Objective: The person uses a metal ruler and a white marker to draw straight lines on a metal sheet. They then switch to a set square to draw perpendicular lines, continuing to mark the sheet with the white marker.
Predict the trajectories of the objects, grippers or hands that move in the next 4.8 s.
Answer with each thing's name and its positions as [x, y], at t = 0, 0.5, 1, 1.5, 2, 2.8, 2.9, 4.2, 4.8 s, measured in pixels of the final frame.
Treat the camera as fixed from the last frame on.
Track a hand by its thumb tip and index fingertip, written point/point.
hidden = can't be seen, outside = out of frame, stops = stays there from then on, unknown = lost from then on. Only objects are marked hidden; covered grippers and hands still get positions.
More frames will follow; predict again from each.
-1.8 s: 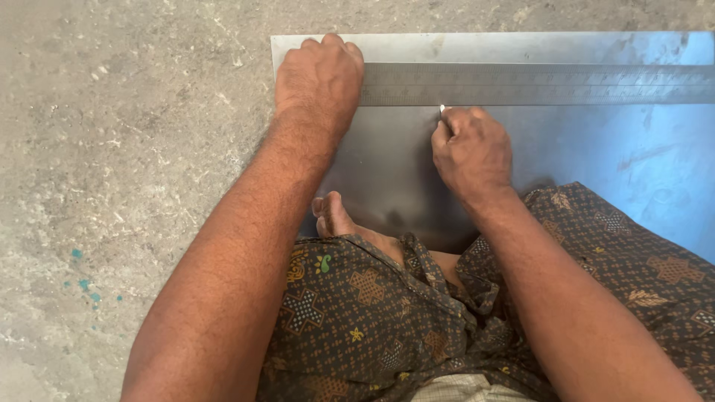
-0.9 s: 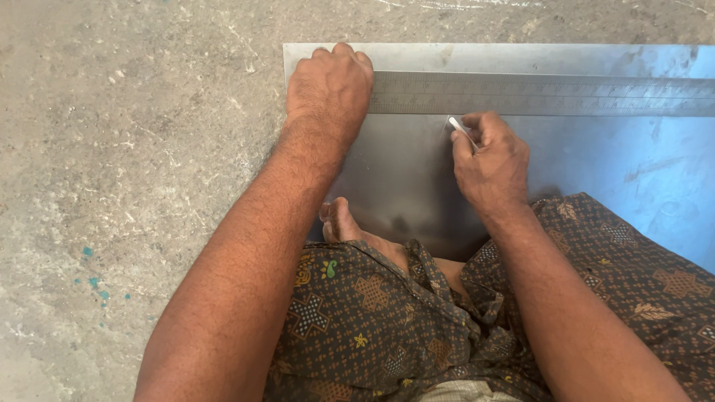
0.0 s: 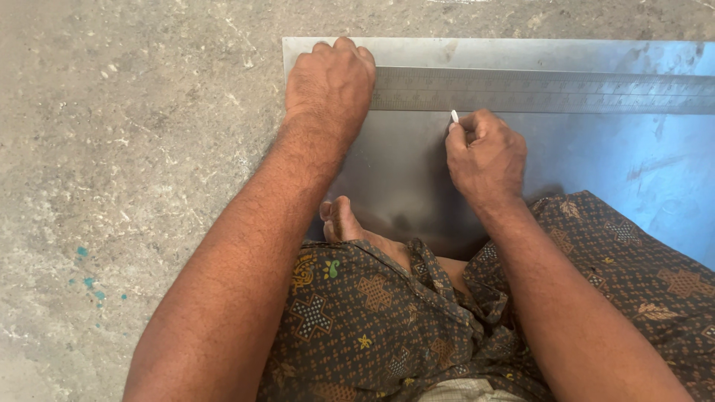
white chalk marker stick: [455, 118] [445, 147] [456, 115] [454, 114] [456, 131] [452, 114] [449, 138] [439, 116] [435, 126]
right hand: [456, 126]/[461, 130] [443, 153]/[460, 151] [462, 124]/[464, 119] [457, 121]/[463, 118] [458, 135]/[465, 133] [460, 118]/[461, 114] [457, 141]/[463, 138] [443, 123]/[446, 125] [435, 132]/[451, 134]

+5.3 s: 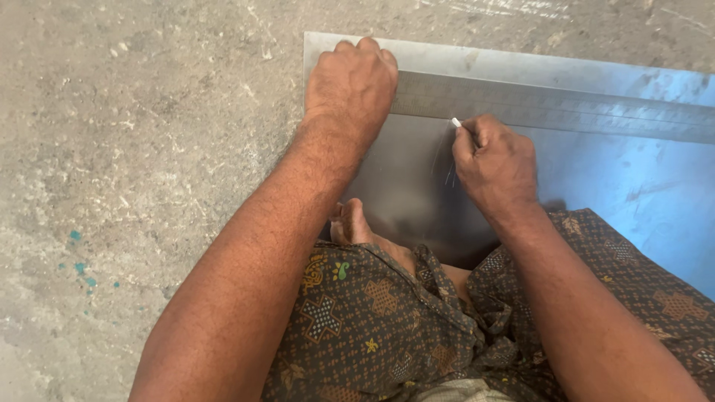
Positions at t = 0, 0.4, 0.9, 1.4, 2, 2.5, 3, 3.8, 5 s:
L-shaped steel set square ruler: [563, 111] [560, 108] [565, 109] [564, 107] [658, 104] [568, 94] [574, 94] [570, 97] [564, 94]
white chalk marker stick: [457, 124] [454, 122] [451, 167] [466, 125] [533, 52] outside outside [447, 135] [430, 109]
left hand: [355, 101]/[364, 62] [358, 96]/[364, 63] [354, 105]/[363, 63] [354, 104]/[362, 65] [355, 91]/[365, 59] [363, 77]/[366, 55] [354, 86]/[363, 56] [360, 88]/[365, 59] [363, 87]/[368, 55]
right hand: [460, 129]/[464, 131] [458, 129]/[463, 134] [455, 170]/[470, 181] [468, 132]/[475, 124] [540, 53]/[541, 54] [548, 13]/[549, 33] [579, 17]/[585, 44] [447, 146]/[450, 132] [428, 123]/[432, 117]

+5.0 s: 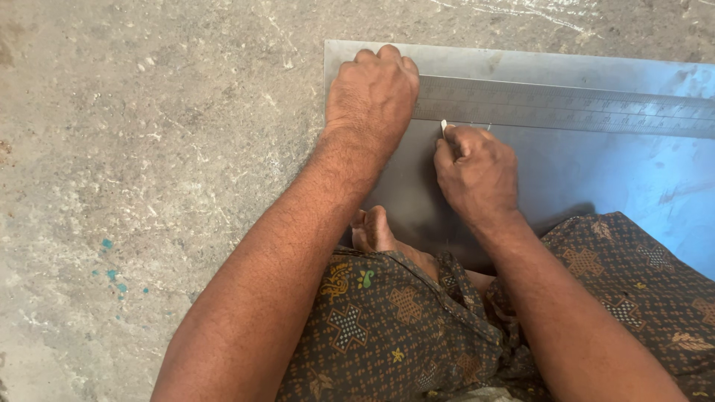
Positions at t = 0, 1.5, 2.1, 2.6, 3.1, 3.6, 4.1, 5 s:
L-shaped steel set square ruler: [585, 112] [586, 113] [551, 117] [483, 117] [477, 42] [429, 92] [443, 128] [383, 89]
white chalk marker stick: [445, 127] [443, 139] hidden hidden [590, 304] [586, 303] [622, 190] [563, 91]
left hand: [375, 105]/[380, 74] [378, 111]/[382, 77] [349, 111]/[352, 92] [283, 110]/[286, 102] outside [157, 133]/[121, 98] [266, 155]/[246, 127] [336, 114]/[318, 63]
right hand: [443, 142]/[446, 136] [448, 156]/[457, 160] [624, 244]/[619, 235] [641, 322]/[641, 318] [593, 314]/[591, 317] [590, 307]/[600, 306] [606, 191]/[612, 191] [548, 96]/[549, 84]

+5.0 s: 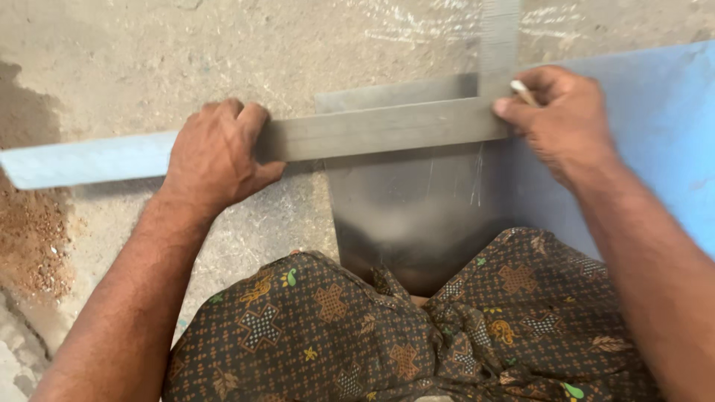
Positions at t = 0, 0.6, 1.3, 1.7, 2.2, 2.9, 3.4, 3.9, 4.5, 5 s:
white chalk marker stick: [525, 94] [488, 101] [491, 100] [490, 98] [492, 98] [607, 42] [480, 204] [422, 227] [422, 207] [429, 162]
left hand: [276, 165]/[252, 127] [271, 168]/[272, 115] [276, 165]/[282, 114] stops
right hand: [504, 105]/[511, 88] [472, 106]/[477, 91] [474, 105]/[481, 90] [473, 105]/[481, 91] [475, 105]/[483, 89] [608, 57]/[601, 62] [483, 219]/[484, 209] [427, 237]/[432, 231] [427, 215]/[432, 213] [431, 174]/[435, 163]

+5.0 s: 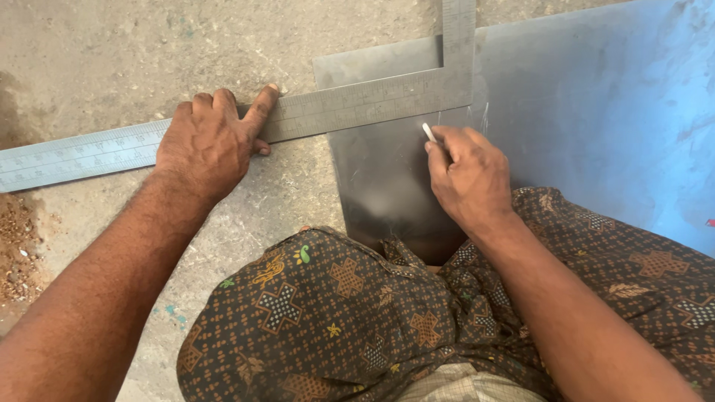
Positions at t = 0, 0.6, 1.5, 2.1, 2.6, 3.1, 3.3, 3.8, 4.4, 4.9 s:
white chalk marker stick: [430, 134] [424, 124] [419, 149] [424, 122] [424, 180] [426, 162] [424, 161] [397, 138] stops
right hand: [433, 146]/[435, 134] [425, 135]/[426, 124] [427, 163]/[431, 156] [430, 133]/[429, 127] [425, 185]/[434, 180] [427, 174]/[441, 167] [428, 168]/[437, 165] [398, 147]/[406, 142] stops

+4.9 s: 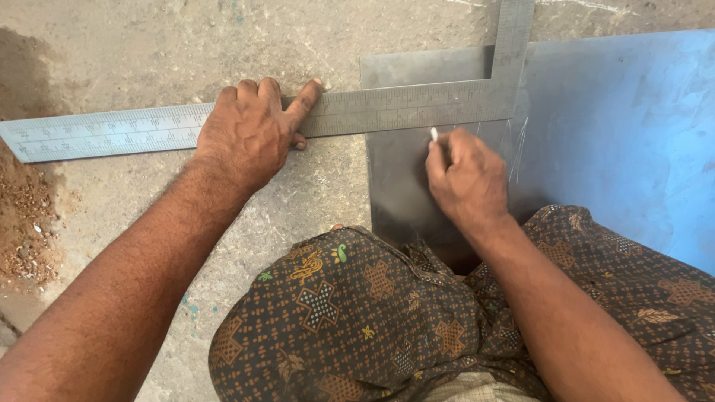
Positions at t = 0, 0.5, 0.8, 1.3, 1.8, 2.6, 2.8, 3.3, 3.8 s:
L-shaped steel set square ruler: [324, 115] [323, 113] [323, 113] [322, 111] [324, 109] [340, 106] [340, 105] [333, 107] [331, 107]
white chalk marker stick: [435, 136] [401, 190] [399, 195] [405, 196] [382, 215] [357, 214] [359, 215] [341, 227] [339, 221]
left hand: [304, 142]/[316, 85] [303, 141]/[314, 84] [303, 142]/[313, 84] [301, 141]/[311, 83] [303, 138]/[314, 78] [300, 136]/[311, 73] stops
right hand: [433, 147]/[441, 147] [402, 201]/[409, 197] [402, 206]/[408, 202] [408, 207]/[416, 202] [385, 225]/[391, 216] [364, 221]/[375, 225] [367, 220]/[377, 223] [352, 230]/[344, 229] [352, 223]/[343, 226]

